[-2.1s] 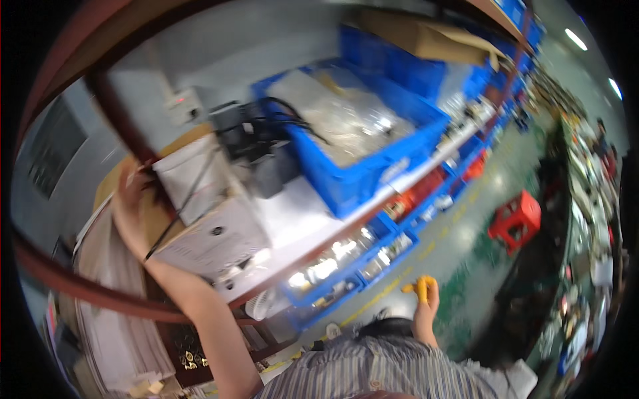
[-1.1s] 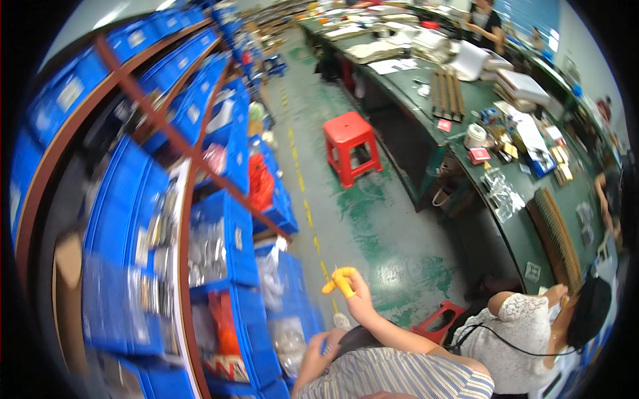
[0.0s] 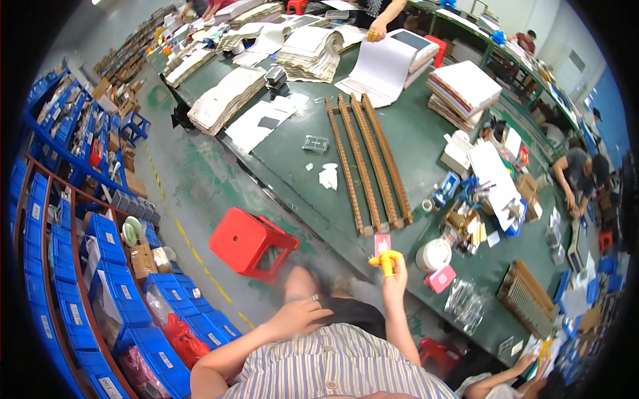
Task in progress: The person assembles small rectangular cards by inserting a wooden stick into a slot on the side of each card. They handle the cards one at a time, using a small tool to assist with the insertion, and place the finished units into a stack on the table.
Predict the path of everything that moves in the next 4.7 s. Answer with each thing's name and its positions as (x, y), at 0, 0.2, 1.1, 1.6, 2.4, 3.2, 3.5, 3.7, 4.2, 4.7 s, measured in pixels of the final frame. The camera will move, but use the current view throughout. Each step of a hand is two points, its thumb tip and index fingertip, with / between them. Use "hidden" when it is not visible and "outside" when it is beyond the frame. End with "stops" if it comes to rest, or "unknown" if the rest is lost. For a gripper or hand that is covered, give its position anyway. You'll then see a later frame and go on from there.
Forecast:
stack of dark cards with white printed lines: (316, 144) (316, 144) (316, 144) (316, 144) (316, 144) (329, 148) (321, 147) (302, 152) (263, 167) (274, 156)
left hand: (321, 326)/(331, 312) (310, 266)/(320, 260) (264, 228)/(260, 231) (270, 230)/(267, 232) (282, 216)/(284, 219) (286, 208)/(294, 211) (272, 205)/(282, 205) (265, 189)/(275, 186) (253, 185)/(276, 158) (275, 167)/(277, 169)
right hand: (384, 257)/(382, 254) (365, 219)/(364, 217) (317, 186)/(321, 184) (325, 188)/(328, 188) (327, 178)/(331, 175) (333, 159)/(340, 142) (327, 158)/(331, 144) (312, 159)/(310, 150) (278, 171)/(278, 166) (279, 164)/(281, 151)

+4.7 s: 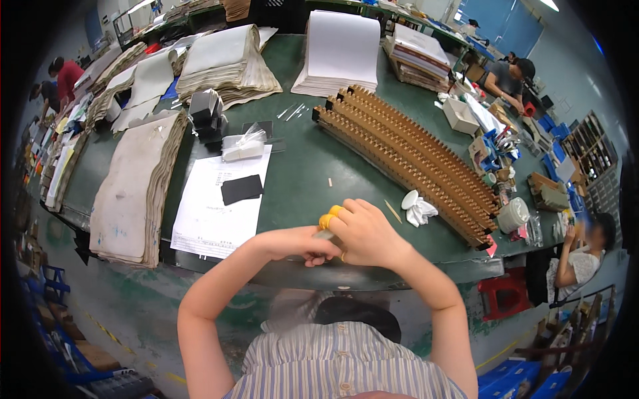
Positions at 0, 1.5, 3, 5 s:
stack of dark cards with white printed lines: (324, 237) (305, 208) stops
plastic bag of white cards: (244, 146) (244, 146) (247, 145) (202, 151)
left hand: (338, 254)/(333, 255) (290, 230)/(294, 199) (244, 187)/(232, 155) (197, 135)/(202, 131)
right hand: (335, 245)/(329, 223) (328, 226)/(324, 217) (344, 262)/(333, 251) (339, 272)/(337, 260)

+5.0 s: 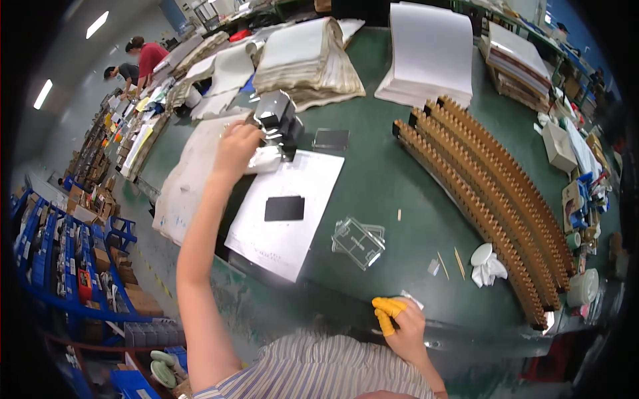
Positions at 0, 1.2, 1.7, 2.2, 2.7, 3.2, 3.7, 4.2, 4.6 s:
beige printed card: hidden (355, 235) (364, 236) (358, 244) (332, 224) (325, 212) (324, 215) (342, 220) (347, 226)
glossy red card: (548, 321) (548, 321) (548, 321) (548, 321) (548, 321) (539, 312) (529, 356) (417, 302) (405, 290)
left hand: (257, 142)/(261, 138) (343, 250)/(350, 216) (342, 227)/(348, 223) (342, 242)/(343, 230) (317, 221)/(316, 207) (311, 209)/(307, 193) (308, 213)/(302, 199) (322, 221)/(318, 209) (320, 219)/(320, 213)
right hand: (377, 314)/(377, 303) (382, 258)/(383, 247) (392, 237)/(389, 229) (376, 249)/(379, 239) (556, 319)/(565, 314) (529, 330)/(549, 318) (513, 372)/(533, 369) (420, 325)/(446, 303) (407, 315)/(434, 285)

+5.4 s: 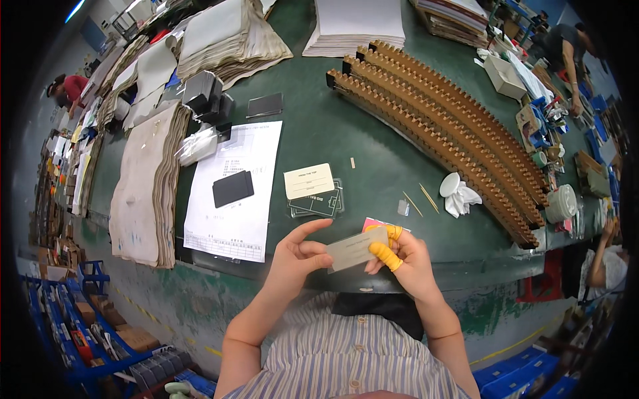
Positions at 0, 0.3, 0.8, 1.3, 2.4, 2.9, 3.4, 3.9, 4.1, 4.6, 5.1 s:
beige printed card: (357, 249) (359, 249) (394, 237) (381, 249) (356, 286) (367, 283) (357, 279) (364, 290) (371, 294) (369, 286) (356, 279)
wooden toothpick: (412, 203) (412, 203) (412, 203) (412, 203) (405, 204) (429, 205) (432, 224) (416, 247) (400, 262) (395, 254) (398, 243)
left hand: (330, 261)/(326, 222) (335, 253)/(326, 215) (287, 239)/(291, 229) (331, 284)/(321, 236) (364, 317)/(369, 255) (371, 311)/(381, 254) (364, 302)/(369, 250) (366, 321)/(381, 261) (372, 328)/(392, 262) (373, 320)/(385, 255) (361, 306)/(370, 248)
right hand: (375, 246)/(370, 231) (382, 241)/(372, 230) (419, 233)/(407, 222) (407, 243)/(399, 222) (423, 212)/(425, 209) (433, 216)/(431, 192) (437, 226)/(430, 205) (418, 253)/(423, 245) (399, 267)/(405, 257) (402, 256)/(405, 246) (403, 245)/(403, 238)

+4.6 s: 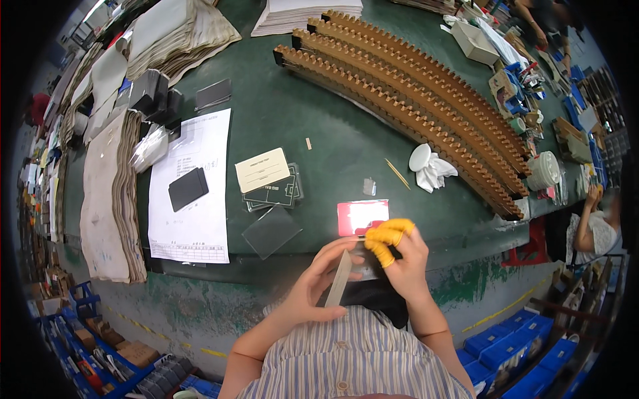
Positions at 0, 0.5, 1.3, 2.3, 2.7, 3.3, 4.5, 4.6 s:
beige printed card: (339, 279) (325, 272) (319, 269) (338, 268) (339, 264) hidden hidden hidden
wooden toothpick: (365, 239) (368, 226) (368, 221) (367, 264) (371, 267) (356, 289) (350, 291) (350, 291)
left hand: (348, 315)/(353, 242) (333, 302)/(337, 236) (341, 312)/(319, 229) (359, 302)/(342, 234) (360, 298)/(340, 225) unknown
right hand: (373, 240)/(375, 230) (373, 228)/(373, 220) (372, 230)/(376, 221) (371, 263)/(376, 255) (373, 268)/(379, 259) (361, 292)/(366, 280) stops

